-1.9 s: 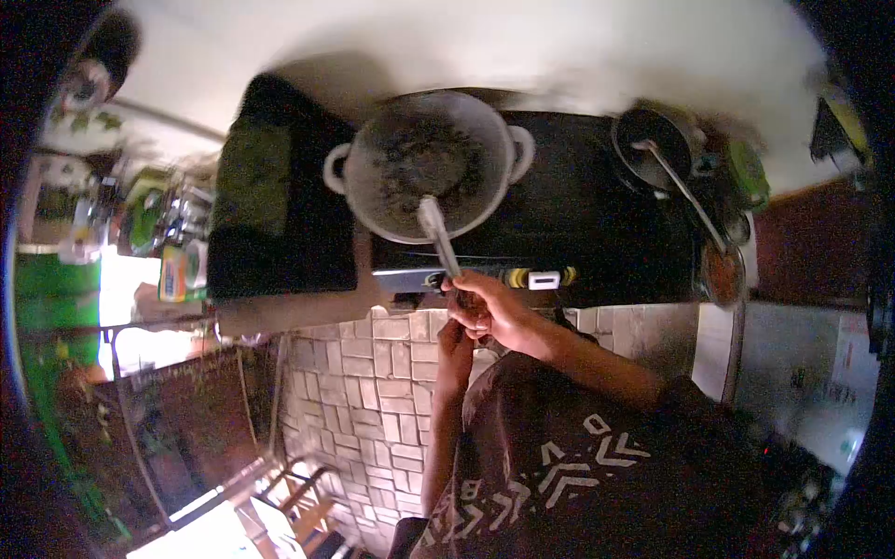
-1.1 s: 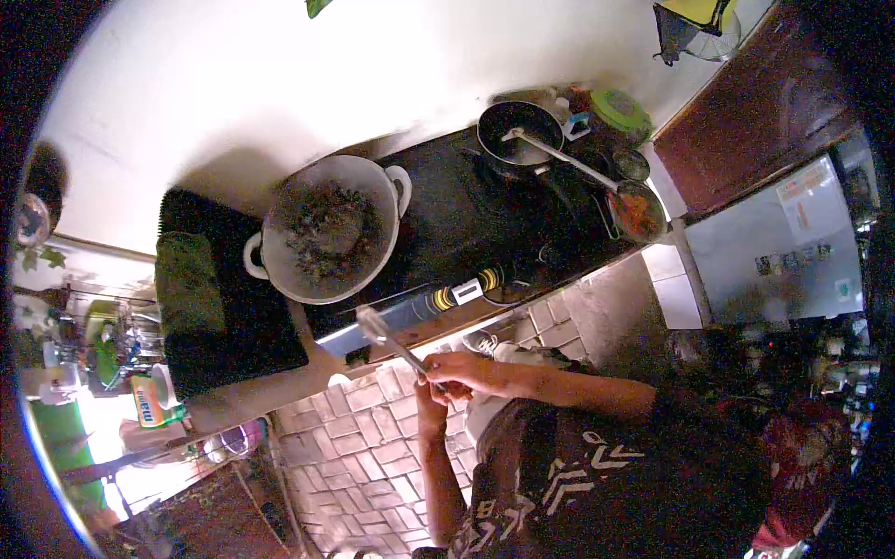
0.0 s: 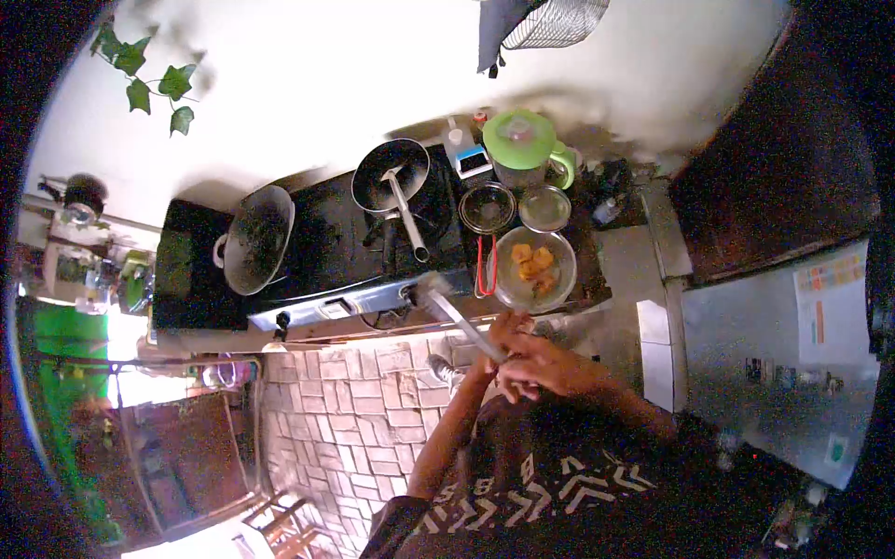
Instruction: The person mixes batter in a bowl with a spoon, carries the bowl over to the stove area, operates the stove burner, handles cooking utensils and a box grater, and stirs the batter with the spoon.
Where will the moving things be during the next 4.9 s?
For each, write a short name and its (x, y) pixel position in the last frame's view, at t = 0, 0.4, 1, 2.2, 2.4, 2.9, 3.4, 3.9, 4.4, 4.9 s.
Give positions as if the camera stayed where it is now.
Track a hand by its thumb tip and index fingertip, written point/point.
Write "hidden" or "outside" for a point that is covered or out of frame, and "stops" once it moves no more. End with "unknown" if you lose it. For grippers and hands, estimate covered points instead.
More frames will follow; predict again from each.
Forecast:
metal tongs: (464, 324) (575, 256) (581, 249) (517, 250) (437, 279) (333, 269) (315, 298) (304, 296) (317, 290) (321, 286)
glass plate of fried pieces: (533, 268) (533, 268) (527, 275) (455, 366) (393, 353) (338, 289) (330, 262) stops
long metal spatula: (404, 212) (404, 212) (404, 212) (404, 212) (404, 212) (404, 212) (404, 212) (404, 212) (398, 200) (343, 219)
left hand: (520, 324)/(522, 310) (519, 300)/(528, 316) (511, 310)/(522, 323) (427, 403)/(437, 416) (385, 393)/(400, 401) (337, 323)/(352, 326) (328, 294)/(344, 304) (317, 318)/(336, 314) (325, 311)/(339, 309) (326, 304)/(342, 305)
right hand: (505, 368)/(494, 367) (593, 304)/(575, 305) (604, 291)/(581, 294) (545, 299)/(523, 302) (467, 329)/(458, 330) (338, 315)/(346, 315) (320, 336)/(324, 334) (308, 334)/(313, 313) (397, 235)/(407, 212) (345, 276)/(353, 250)

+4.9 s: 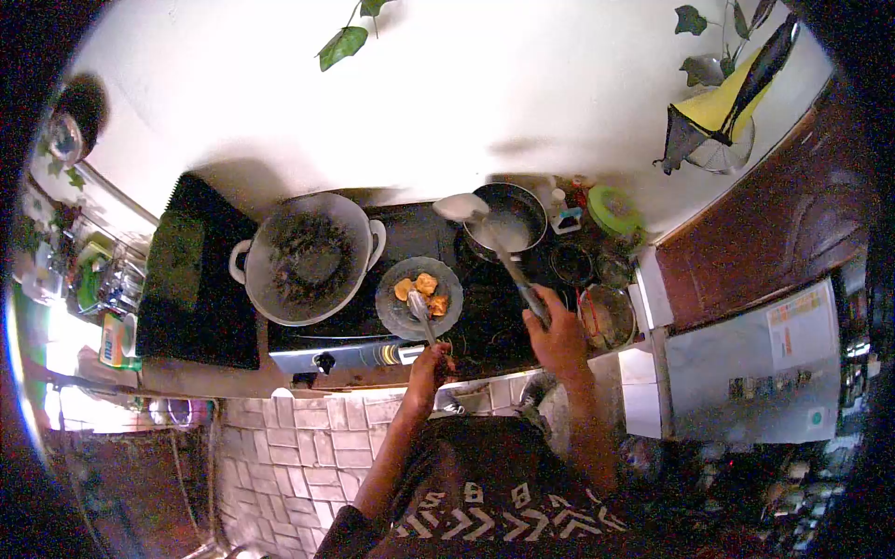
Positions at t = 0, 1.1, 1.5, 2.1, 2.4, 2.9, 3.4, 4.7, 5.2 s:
metal tongs: (425, 324) (415, 327) (408, 325) (383, 329) (372, 335) (355, 336) (355, 338) (377, 379) (411, 380)
long metal spatula: (501, 253) (420, 273) (405, 272) (390, 273) (385, 286) (359, 292) (347, 292) stops
small black frying pan: (505, 221) (505, 221) (505, 221) (505, 221) (505, 221) (505, 221) (505, 221) (495, 215) (518, 246)
left hand: (436, 345)/(449, 347) (414, 357)/(420, 361) (405, 354)/(402, 350) (387, 362)/(386, 357) (377, 366)/(383, 363) (368, 369)/(376, 364) (368, 371)/(376, 365) (388, 403)/(393, 399) (411, 409)/(411, 406)
right hand: (530, 312)/(537, 286) (459, 333)/(437, 321) (439, 331)/(416, 327) (432, 309)/(437, 292) (423, 321)/(428, 302) (386, 338)/(384, 311) (387, 337)/(384, 315) (502, 304)/(519, 323) (510, 329)/(521, 333)

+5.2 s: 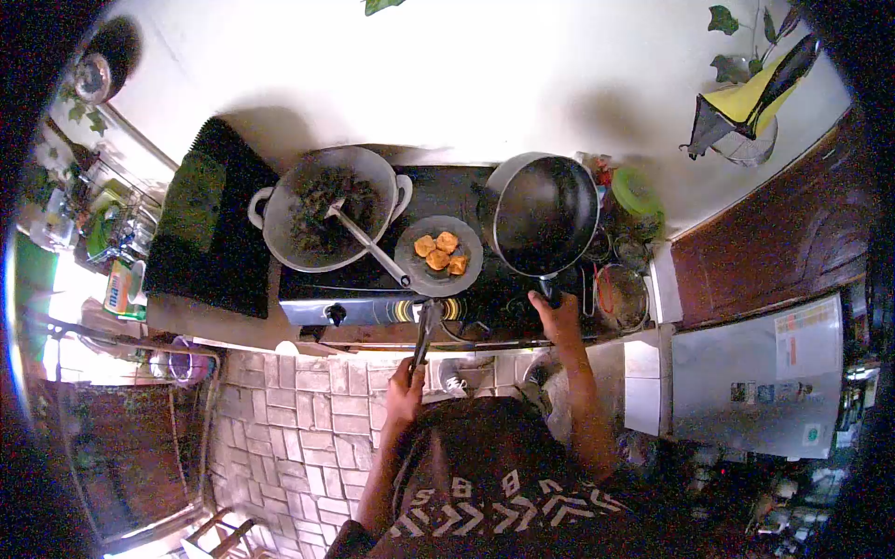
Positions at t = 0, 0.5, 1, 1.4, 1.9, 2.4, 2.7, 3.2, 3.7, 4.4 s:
metal tongs: (422, 338) (425, 292) (425, 278) stops
small black frying pan: (543, 214) (552, 245) (531, 233) (529, 217) (526, 210) (324, 303) (186, 401) (137, 348) (183, 266) (176, 248)
left hand: (420, 367)/(420, 364) (433, 310)/(411, 299) (430, 301)/(400, 288) (436, 311)/(395, 297) (427, 396)/(425, 392) (345, 442)/(347, 434) (257, 463)/(255, 457) (211, 431)/(211, 435) (173, 371)/(177, 371) (184, 343)/(189, 345)
right hand: (530, 290)/(540, 297) (532, 325)/(540, 331) (519, 321)/(526, 330) (525, 304)/(532, 310) (515, 300)/(518, 301) (355, 398)/(357, 388) (246, 452)/(254, 450) (178, 397)/(187, 402) (188, 296)/(190, 303) (172, 336)/(175, 334)

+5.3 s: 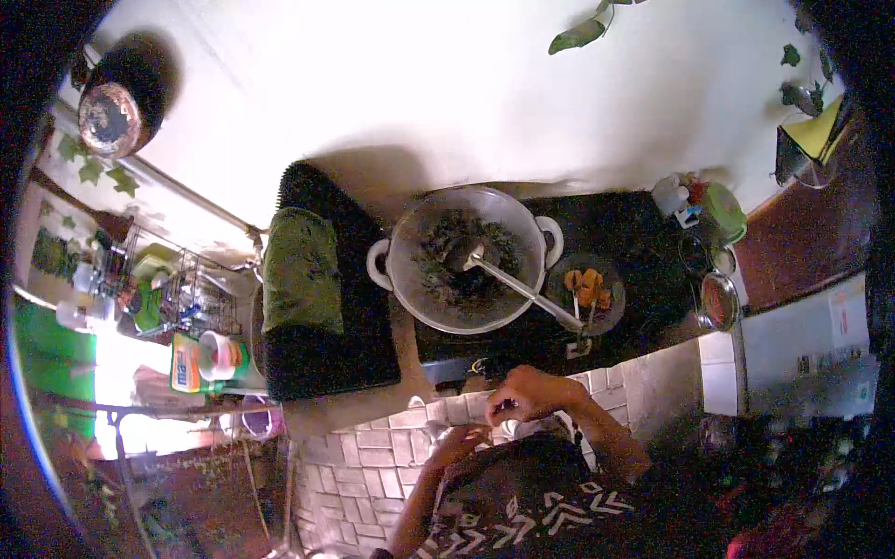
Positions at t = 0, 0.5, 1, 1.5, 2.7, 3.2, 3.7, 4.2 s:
metal tongs: (583, 310) (583, 310) (583, 310) (583, 310) (583, 310) (595, 336) (624, 299) (625, 245)
glass plate of fried pieces: (586, 293) (586, 293) (586, 293) (586, 293) (583, 298) (603, 312) (636, 283) (640, 237)
left hand: (484, 432)/(488, 429) (528, 396)/(536, 387) (553, 407)/(559, 396) (572, 375)/(560, 365) (565, 336)/(565, 339) (581, 353)/(583, 352) (619, 319)/(617, 316) (622, 280)/(614, 272)
right hand: (499, 423)/(496, 418) (554, 444)/(551, 436) (581, 445)/(581, 439) (627, 408)/(625, 398) (647, 277)/(646, 268) (650, 273)/(652, 248) (666, 279)/(660, 276) (663, 251)/(659, 249)

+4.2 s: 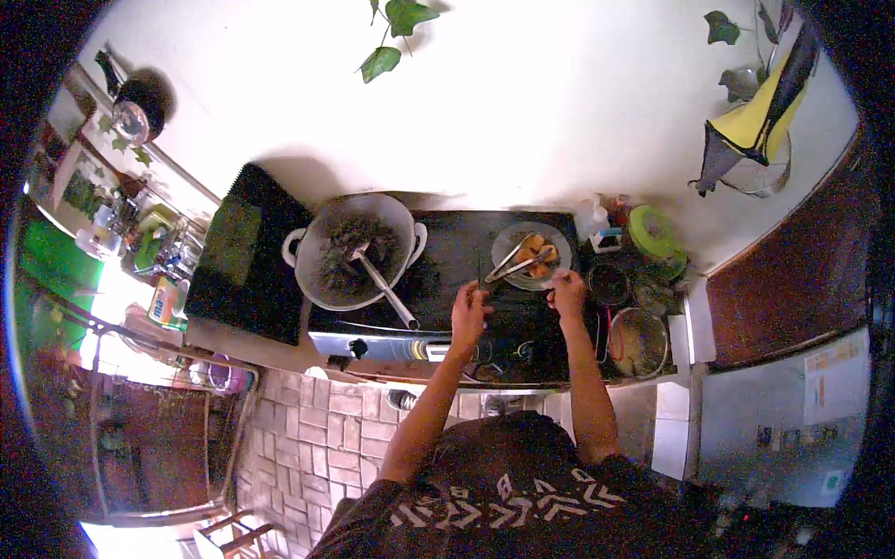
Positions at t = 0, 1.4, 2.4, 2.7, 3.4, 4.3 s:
left hand: (479, 290)/(479, 283) (359, 349)/(369, 345) (375, 373)/(382, 382) (404, 373)/(414, 380) (515, 381)/(518, 387) (601, 359)/(600, 359)
right hand: (555, 273)/(554, 271) (394, 304)/(391, 279) (514, 299)/(514, 306) (534, 273)/(530, 279) (531, 281)/(524, 286) (610, 340)/(628, 311)

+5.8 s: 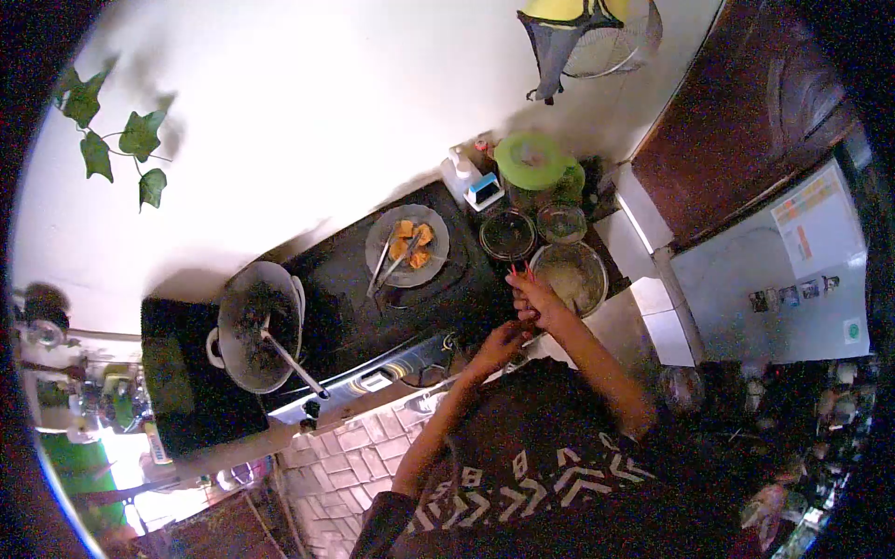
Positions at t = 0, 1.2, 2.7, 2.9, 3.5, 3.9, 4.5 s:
left hand: (527, 335)/(529, 328) (505, 342)/(503, 334) (509, 339)/(509, 333) (515, 343)/(515, 337) (481, 368)/(485, 354) (450, 381)/(453, 367) (542, 321)/(552, 317)
right hand: (509, 282)/(516, 280) (510, 287)/(513, 279) (525, 272)/(514, 279) (521, 274)/(515, 276) (478, 191)/(474, 185) (484, 198)/(479, 192) (480, 207)/(473, 200)

